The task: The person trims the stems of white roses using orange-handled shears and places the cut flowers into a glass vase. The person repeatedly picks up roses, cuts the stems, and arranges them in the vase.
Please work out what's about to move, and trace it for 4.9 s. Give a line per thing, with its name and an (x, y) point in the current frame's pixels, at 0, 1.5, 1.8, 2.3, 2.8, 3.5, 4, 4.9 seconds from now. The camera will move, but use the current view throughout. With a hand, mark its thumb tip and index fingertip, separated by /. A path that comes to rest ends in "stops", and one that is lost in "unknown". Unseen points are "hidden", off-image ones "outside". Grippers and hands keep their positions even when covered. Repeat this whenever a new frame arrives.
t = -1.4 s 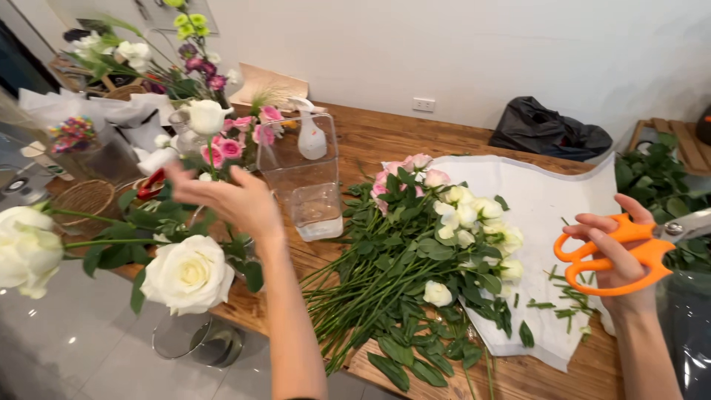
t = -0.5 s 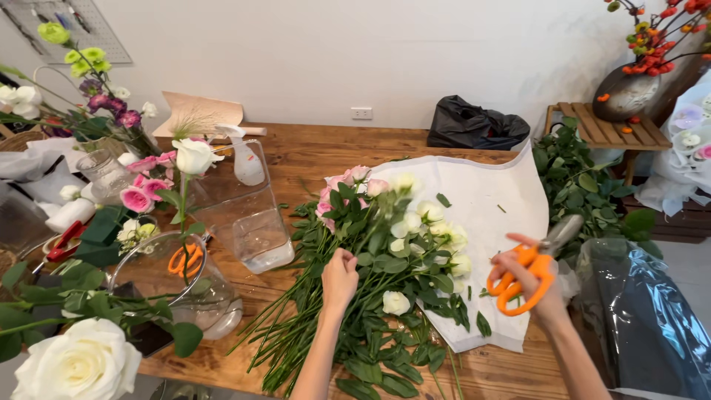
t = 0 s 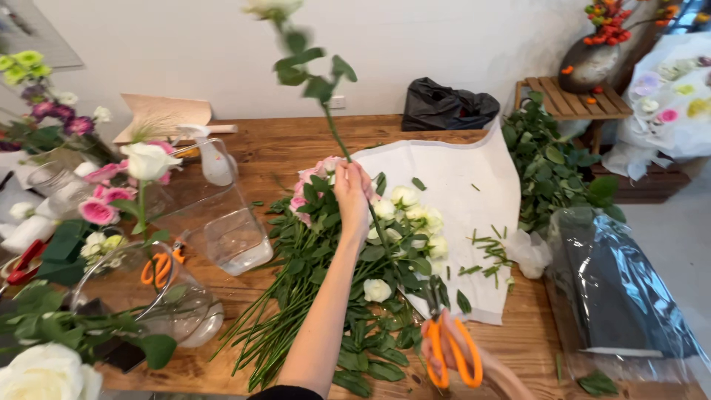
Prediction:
orange-handled shears: (447, 339) (497, 203) (492, 189) (492, 194) (486, 202) (461, 193) (492, 198) (502, 210)
wide-open white rose: (320, 94) (430, 192) (428, 193) (440, 205) (443, 202) (415, 178) (444, 199) (482, 218)
left hand: (352, 163)/(359, 174) (417, 284)/(421, 297) (420, 296)/(425, 309) (394, 222)/(394, 214) (409, 203)/(411, 208) (436, 186)/(430, 186) (375, 194)/(371, 168) (428, 199)/(428, 205)
right hand: (446, 313)/(424, 340) (467, 199)/(484, 199) (462, 181)/(472, 175) (448, 185)/(466, 160) (443, 193)/(448, 175) (427, 191)/(451, 190) (444, 185)/(454, 170) (494, 204)/(470, 173)

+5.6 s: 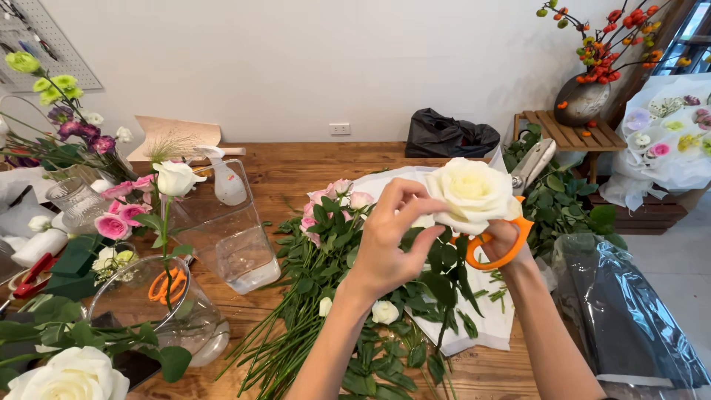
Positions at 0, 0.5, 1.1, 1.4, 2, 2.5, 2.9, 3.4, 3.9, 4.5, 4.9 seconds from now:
orange-handled shears: (511, 217) (511, 214) (494, 209) (511, 217) (479, 214) (507, 232) (515, 236) (427, 364) (412, 345) (472, 350) (467, 340)
wide-open white rose: (464, 228) (466, 219) (443, 219) (455, 229) (342, 205) outside outside stops
white rose with leafy stem: hidden hidden hidden hidden hidden hidden hidden (379, 257) (414, 196) (342, 151) (350, 169)
left hand: (442, 226)/(449, 211) (391, 216)/(386, 206) (450, 246)/(456, 253) (385, 242)/(387, 220) (356, 236)/(353, 232) outside (127, 265)/(19, 303) (349, 307)/(347, 307) (376, 246)/(374, 253) (379, 194)/(380, 205) (387, 211)/(388, 225)
right hand: (472, 219)/(475, 183) (468, 215)/(465, 194) (457, 214)/(474, 195) (475, 213)/(485, 189) (440, 218)/(459, 201) (475, 229)/(493, 222) (485, 232)/(501, 226) (403, 366)/(405, 346) (410, 342)/(406, 349) (469, 326)/(444, 350) (457, 313)/(453, 342)

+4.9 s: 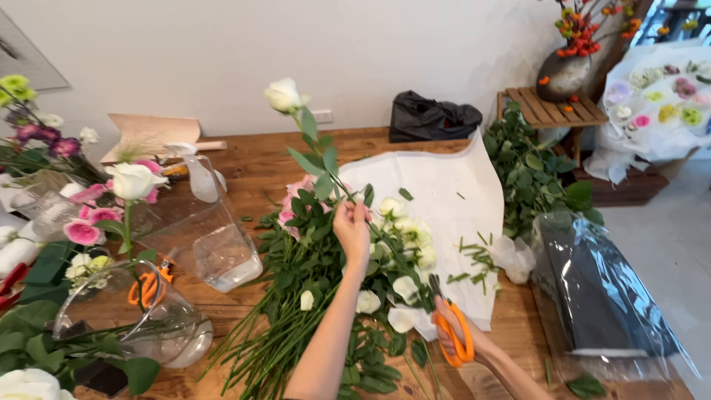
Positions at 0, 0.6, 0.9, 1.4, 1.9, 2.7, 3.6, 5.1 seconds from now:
orange-handled shears: (448, 324) (478, 203) (469, 197) (465, 201) (479, 199) (431, 203) (491, 219) (476, 242)
white rose with leafy stem: (320, 161) (415, 202) (425, 205) (418, 211) (432, 207) (351, 204) outside outside
left hand: (361, 202)/(363, 216) (409, 283)/(418, 290) (413, 287)/(419, 301) (408, 203)/(395, 187) (379, 231)/(364, 199) (383, 247)/(383, 240) outside (243, 278)/(252, 288)
right hand: (437, 299)/(434, 328) (452, 194)/(461, 191) (427, 198)/(446, 183) (423, 199)/(443, 191) (433, 199)/(442, 170) (384, 200)/(409, 190) (462, 205)/(476, 206) (451, 234)/(462, 229)

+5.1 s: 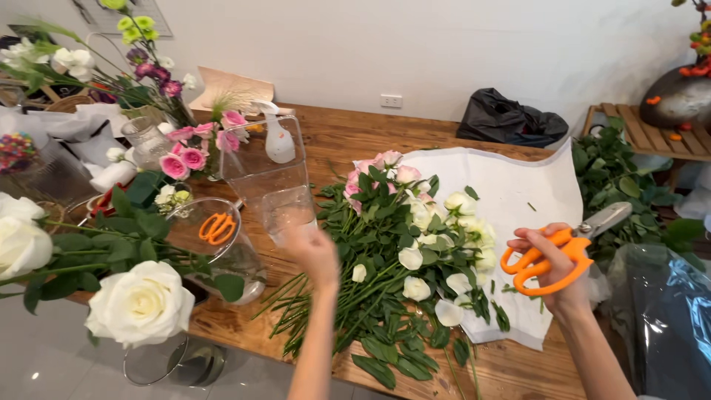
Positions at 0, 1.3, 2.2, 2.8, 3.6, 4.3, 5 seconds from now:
orange-handled shears: (561, 253) (472, 363) (566, 230) (560, 227) (514, 294) (614, 220) (616, 215)
white rose with leafy stem: hidden (351, 99) (512, 183) (495, 157) (529, 175) (540, 217) (550, 208)
left hand: (313, 236)/(321, 248) (392, 174)/(401, 185) (458, 273)/(465, 288) (454, 255)/(463, 271) (464, 261)/(470, 277) (468, 295)/(477, 275) (519, 205)/(517, 207)
right hand: (534, 239)/(547, 237) (469, 336)/(449, 360) (539, 221)/(554, 226) (537, 210)/(538, 212) (508, 258)/(493, 292) (569, 205)/(601, 206) (551, 192)/(552, 174)

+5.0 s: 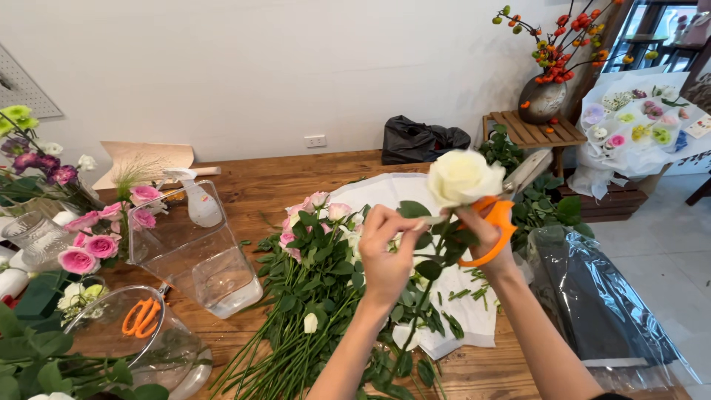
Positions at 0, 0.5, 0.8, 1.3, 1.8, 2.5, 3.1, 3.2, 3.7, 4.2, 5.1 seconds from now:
orange-handled shears: (500, 217) (497, 203) (478, 199) (472, 229) (488, 234) (469, 332) (433, 375) (436, 370) (444, 358) (478, 220) (476, 225)
white rose with leafy stem: (450, 222) (457, 214) (421, 224) outside outside hidden hidden hidden hidden hidden hidden
long-stemmed white rose: hidden hidden hidden hidden hidden (376, 223) (286, 158) (288, 158) (303, 177) (427, 213) (442, 217)
left hand: (425, 226)/(424, 228) (444, 275)/(443, 259) (411, 262)/(428, 236) outside (84, 327)/(5, 369) (360, 290)/(368, 298) (329, 212)/(343, 218) (334, 217)/(348, 224) (346, 229)/(357, 235) (402, 318)/(408, 325) (420, 270)/(422, 268)
right hand: (448, 209)/(444, 193) (464, 190)/(453, 189) (441, 203)/(431, 181) (447, 225)/(453, 222) (463, 228)/(471, 224) (461, 306)/(447, 327) (427, 345)/(412, 376) (427, 340)/(411, 371) (429, 335)/(431, 362) (457, 210)/(471, 212) (447, 213)/(460, 214)

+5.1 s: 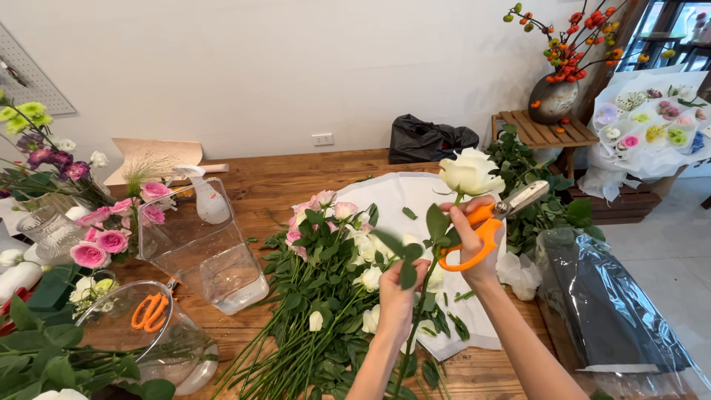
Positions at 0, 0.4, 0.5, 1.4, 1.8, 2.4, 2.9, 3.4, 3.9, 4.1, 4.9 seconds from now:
orange-handled shears: (484, 226) (498, 217) (511, 214) (485, 210) (490, 210) (468, 216) (476, 227) (510, 236) (495, 318) (465, 358) (444, 367)
long-stemmed white rose: (450, 217) (462, 218) (473, 214) (444, 214) (451, 212) (414, 224) outside outside stops
small white rose: hidden hidden hidden hidden hidden hidden hidden hidden (348, 290) (342, 224) (310, 213)
left hand: (428, 270)/(429, 267) (406, 274)/(413, 269) (393, 280)/(399, 277) (426, 220)/(426, 226) (419, 204)/(422, 182) (418, 268)/(418, 237) outside (179, 279)/(123, 278) (323, 326)/(326, 327) (334, 272)/(335, 276) (346, 247)/(353, 255)
right hand: (455, 213)/(469, 215) (473, 201)/(489, 205) (485, 198)/(501, 200) (444, 196)/(447, 185) (450, 195)/(442, 195) (411, 221)/(421, 193) (446, 223)/(460, 217) (478, 230)/(490, 225) (473, 304)/(477, 306) (446, 339)/(443, 371) (427, 344)/(429, 378)

